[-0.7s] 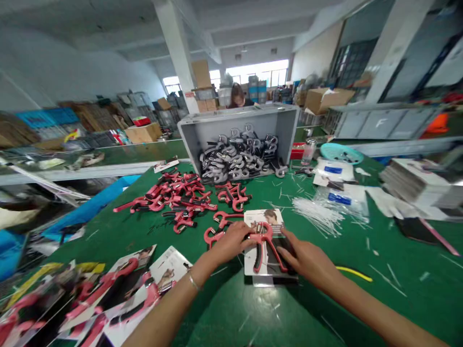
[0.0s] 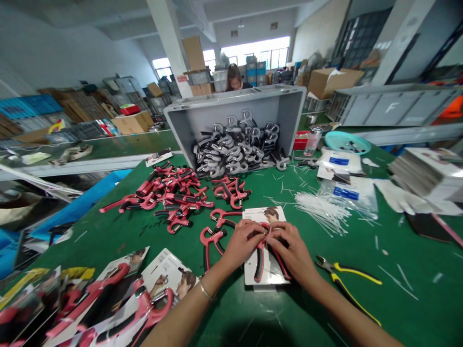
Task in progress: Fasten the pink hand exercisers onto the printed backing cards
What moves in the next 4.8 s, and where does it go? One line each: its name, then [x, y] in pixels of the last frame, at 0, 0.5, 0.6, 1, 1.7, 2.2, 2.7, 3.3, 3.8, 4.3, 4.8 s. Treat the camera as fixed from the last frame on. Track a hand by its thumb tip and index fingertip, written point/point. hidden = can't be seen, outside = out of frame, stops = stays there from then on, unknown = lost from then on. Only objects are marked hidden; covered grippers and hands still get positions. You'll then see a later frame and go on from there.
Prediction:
left hand: [266, 235]/[268, 235] [264, 234]/[266, 234] [264, 235]/[266, 234] [264, 237]/[266, 238] [275, 275]/[276, 277] [252, 271]/[248, 268] [260, 267]/[266, 263] [263, 271]/[265, 269] [263, 272]/[267, 269] [264, 272]/[267, 272] [262, 269]/[263, 268]
right hand: [269, 239]/[267, 241] [266, 246]/[264, 251] [266, 246]/[263, 251] [265, 244]/[264, 249] [269, 236]/[264, 226] [266, 271]/[266, 278] [265, 261]/[264, 263] [274, 272]/[275, 274] [270, 271]/[272, 276] [274, 271]/[277, 276] [274, 271]/[276, 277]

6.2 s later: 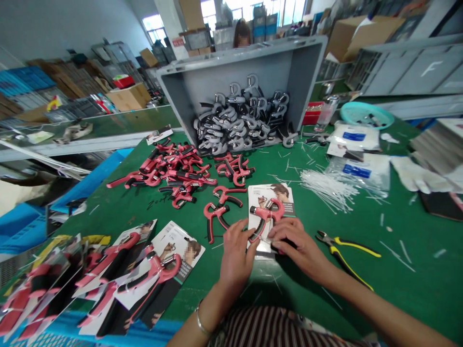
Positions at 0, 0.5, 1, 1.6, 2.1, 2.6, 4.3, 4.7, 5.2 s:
pink hand exerciser: [268, 219] [261, 229] [275, 236] [266, 228] [266, 227] [233, 196] [82, 249] stops
printed backing card: [272, 220] [264, 232] [274, 232] [267, 227] [268, 228] [231, 193] [84, 253] stops
yellow and black cutting pliers: [341, 251] [348, 254] [311, 250] [299, 237] [297, 234] [280, 240] [323, 252] stops
left hand: [257, 241]/[259, 232] [245, 232]/[250, 228] [265, 241]/[262, 233] [260, 234]/[257, 227] [261, 230]/[255, 223] [239, 211]/[228, 199] [178, 219]/[178, 216] [255, 220]/[265, 211] [280, 245]/[287, 244]
right hand: [276, 241]/[275, 248] [350, 265]/[348, 253] [319, 254]/[301, 231] [308, 242]/[295, 217] [302, 235]/[293, 228] [281, 250]/[278, 228] [330, 213]/[329, 211] [337, 205]/[337, 207] [296, 234]/[296, 240]

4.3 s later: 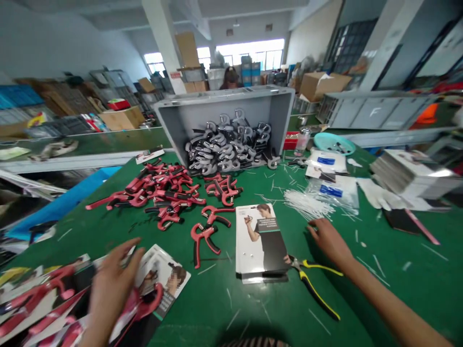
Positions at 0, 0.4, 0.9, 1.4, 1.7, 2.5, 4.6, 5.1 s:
printed backing card: [260, 238] [260, 238] [260, 238] [247, 235] [230, 250] [225, 247] stops
white zip tie: hidden hidden [288, 249] [290, 234] [249, 226] [239, 235] [237, 239] [238, 240]
left hand: [167, 241]/[168, 238] [244, 240]/[253, 231] [267, 264]/[274, 263] [232, 236]/[232, 232] [218, 253]/[220, 248] [225, 249]/[225, 236] unknown
right hand: [313, 231]/[313, 229] [318, 223]/[319, 225] [281, 252]/[281, 259] [291, 231]/[288, 232] [246, 228]/[244, 230] [236, 239]/[232, 240] [239, 243]/[231, 242] [240, 243]/[232, 243]

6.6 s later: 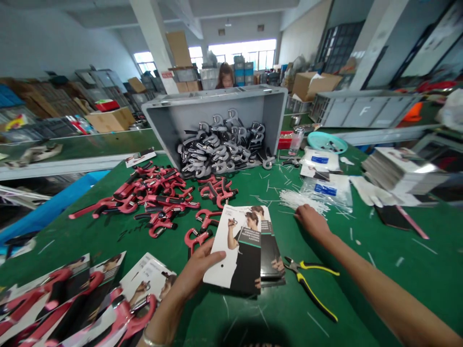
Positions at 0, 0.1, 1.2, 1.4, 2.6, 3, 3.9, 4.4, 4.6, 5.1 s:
printed backing card: [234, 251] [237, 244] [261, 285] [262, 280] [265, 302] [263, 298] [281, 337] [254, 246] [255, 240] [256, 241]
white zip tie: hidden hidden [265, 249] [252, 253] [241, 246] [245, 251] [249, 314] hidden hidden hidden
left hand: [226, 252]/[228, 238] [227, 247]/[230, 237] [227, 256]/[235, 247] [230, 254]/[236, 244] [226, 270]/[234, 268] [236, 277]/[243, 276] [242, 321]/[256, 318] [234, 231]/[238, 226] [232, 225]/[236, 219] [235, 228]/[237, 225]
right hand: [294, 216]/[296, 216] [294, 212]/[296, 212] [256, 245]/[251, 242] [251, 249]/[244, 248] [240, 252]/[243, 258] [245, 256]/[243, 260] [255, 330]/[253, 311] [235, 231]/[235, 221] [235, 223]/[235, 215] [237, 221]/[238, 214]

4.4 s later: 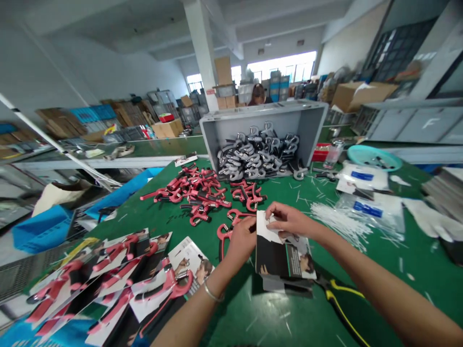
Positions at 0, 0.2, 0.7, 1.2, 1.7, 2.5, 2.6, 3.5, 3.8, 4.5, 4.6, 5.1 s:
pink hand exerciser: [225, 237] [225, 237] [225, 237] [225, 237] [225, 237] [217, 254] [228, 227] [271, 246] [271, 250] stops
printed backing card: [283, 248] [284, 240] [283, 234] [284, 237] [284, 237] [277, 263] [275, 256] [275, 249] [272, 242] stops
left hand: [266, 229]/[270, 226] [264, 224]/[268, 220] [265, 228]/[268, 226] [266, 229]/[261, 216] [260, 226]/[257, 226] [264, 263]/[260, 258] [261, 261]/[257, 260] [252, 238]/[254, 233] [268, 229]/[272, 228] [270, 233]/[274, 232] [270, 234]/[275, 232] [270, 238]/[276, 238]
right hand: [269, 228]/[268, 220] [268, 222]/[268, 215] [269, 222]/[269, 215] [268, 227]/[266, 220] [271, 223]/[269, 225] [219, 250]/[218, 250] [226, 221]/[222, 219] [289, 256]/[287, 250] [272, 242]/[272, 246] [273, 241]/[271, 244] stops

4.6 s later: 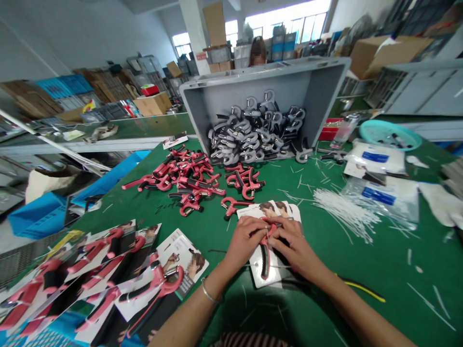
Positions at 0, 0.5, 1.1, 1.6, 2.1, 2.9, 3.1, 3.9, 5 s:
yellow and black cutting pliers: [352, 285] [352, 285] [352, 285] [352, 285] [352, 285] [352, 285] [352, 285] [352, 285] [333, 294]
pink hand exerciser: [268, 245] [269, 245] [264, 239] [265, 242] [265, 241] [264, 240] [263, 240] [265, 240] [248, 245]
printed backing card: [273, 248] [273, 248] [273, 248] [273, 248] [273, 248] [273, 248] [273, 248] [273, 248] [250, 248]
white zip tie: [269, 267] [269, 267] hidden hidden [259, 266] [257, 264] [257, 264] [256, 267] hidden
left hand: [267, 230]/[273, 229] [268, 236]/[275, 236] [279, 268]/[284, 268] [253, 270]/[252, 267] [255, 262]/[258, 258] [256, 262]/[261, 263] [257, 264]/[261, 263] [256, 263]/[258, 270] [228, 248]/[232, 240]
right hand: [271, 239]/[268, 242] [271, 236]/[270, 242] [271, 232]/[269, 229] [273, 272]/[271, 274] [271, 270]/[268, 271] [264, 262]/[265, 265] [263, 263]/[264, 265] [261, 268]/[261, 267] [329, 304]/[329, 265]

